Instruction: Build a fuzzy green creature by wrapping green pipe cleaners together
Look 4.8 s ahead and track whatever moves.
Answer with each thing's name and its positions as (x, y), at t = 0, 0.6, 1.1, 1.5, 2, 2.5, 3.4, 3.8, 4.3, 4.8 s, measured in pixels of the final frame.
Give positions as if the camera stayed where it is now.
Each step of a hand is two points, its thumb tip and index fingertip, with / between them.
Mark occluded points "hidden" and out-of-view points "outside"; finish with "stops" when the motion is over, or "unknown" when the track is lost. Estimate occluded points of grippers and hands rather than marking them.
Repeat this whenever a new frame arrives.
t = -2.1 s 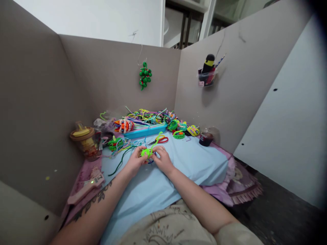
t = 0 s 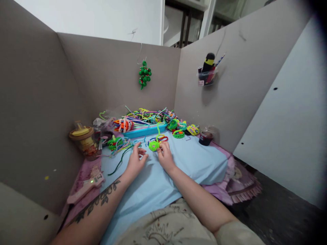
lime green woven pipe cleaner craft: (154, 146) (148, 151) (148, 151) (147, 151) (148, 151) (150, 151) (152, 151) (151, 151) (149, 153) (142, 148)
left hand: (147, 154)/(142, 143) (150, 152)/(144, 145) (151, 152)/(145, 146) (150, 151)/(144, 146) (151, 153)/(145, 147) (150, 156)/(147, 147) (145, 157)/(152, 151) (146, 150)/(144, 145) (153, 156)/(150, 150) (143, 148)/(140, 144)
right hand: (158, 149)/(157, 150) (153, 154)/(154, 156) (155, 154)/(157, 154) (152, 157)/(153, 156) (154, 151)/(154, 151) (154, 149)/(158, 149) (153, 151)/(156, 152) (155, 151)/(157, 151) (153, 151)/(155, 151) (146, 159)/(145, 153)

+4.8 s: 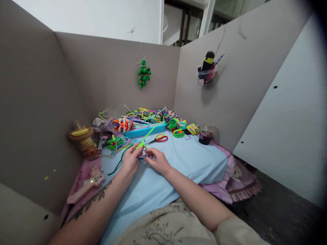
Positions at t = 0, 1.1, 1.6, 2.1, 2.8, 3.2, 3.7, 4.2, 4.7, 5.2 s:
lime green woven pipe cleaner craft: (142, 148) (143, 147) (145, 151) (148, 151) (148, 149) (148, 149) (143, 146) (146, 150) stops
left hand: (143, 147)/(140, 143) (144, 148)/(141, 144) (147, 151)/(146, 147) (150, 153)/(148, 149) (149, 153)/(148, 150) (149, 153)/(149, 150) (145, 150)/(144, 147) (148, 152)/(146, 149) (150, 153)/(148, 150) (149, 154)/(149, 151)
right hand: (146, 159)/(144, 153) (152, 152)/(150, 152) (157, 147)/(155, 145) (155, 148)/(154, 147) (149, 156)/(151, 152) (151, 152)/(153, 153) (151, 158)/(150, 152) (156, 148)/(156, 146) (153, 149)/(154, 151) (151, 152)/(153, 151)

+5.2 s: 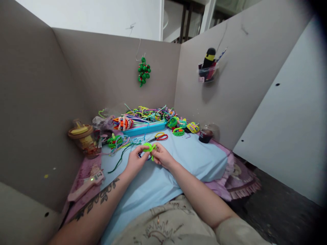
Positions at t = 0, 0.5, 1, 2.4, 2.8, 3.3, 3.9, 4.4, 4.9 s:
lime green woven pipe cleaner craft: (148, 148) (147, 147) (141, 145) (148, 149) stops
left hand: (148, 152)/(149, 150) (148, 151)/(148, 149) (144, 149)/(143, 146) (149, 153)/(149, 149) (149, 153)/(150, 150) (150, 153)/(148, 146) stops

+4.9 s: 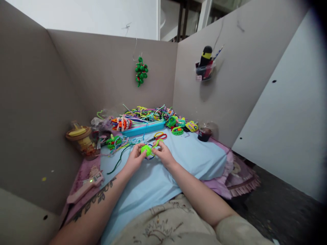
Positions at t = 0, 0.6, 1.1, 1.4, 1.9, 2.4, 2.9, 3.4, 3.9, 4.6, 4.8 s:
lime green woven pipe cleaner craft: (147, 150) (148, 152) (150, 146) (142, 144) (140, 143) (144, 138) (150, 139) (151, 146) stops
left hand: (148, 151)/(145, 146) (146, 149)/(143, 142) (147, 150)/(143, 143) (144, 148)/(139, 141) (141, 146)/(139, 144) (145, 137)/(143, 137) (153, 141)/(149, 138) (153, 146)/(149, 143) (153, 146)/(150, 143) stops
right hand: (151, 150)/(152, 147) (152, 150)/(151, 150) (154, 145)/(153, 146) (145, 147)/(146, 147) (144, 145)/(145, 144) (146, 140)/(148, 142) (154, 137)/(154, 139) (154, 143)/(157, 144) (155, 143)/(159, 145) stops

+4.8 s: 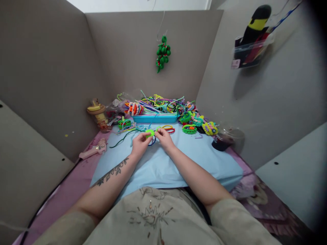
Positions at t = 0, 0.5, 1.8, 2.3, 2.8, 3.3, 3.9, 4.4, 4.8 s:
left hand: (152, 137)/(151, 135) (149, 135)/(147, 131) (150, 136)/(149, 132) (151, 138)/(150, 131) (152, 138)/(150, 130) (149, 136)/(148, 131) stops
right hand: (155, 132)/(158, 135) (160, 129)/(160, 133) (154, 135)/(151, 135) (152, 136)/(151, 134) (155, 136)/(151, 136) (152, 137)/(149, 138) (153, 137)/(149, 134) stops

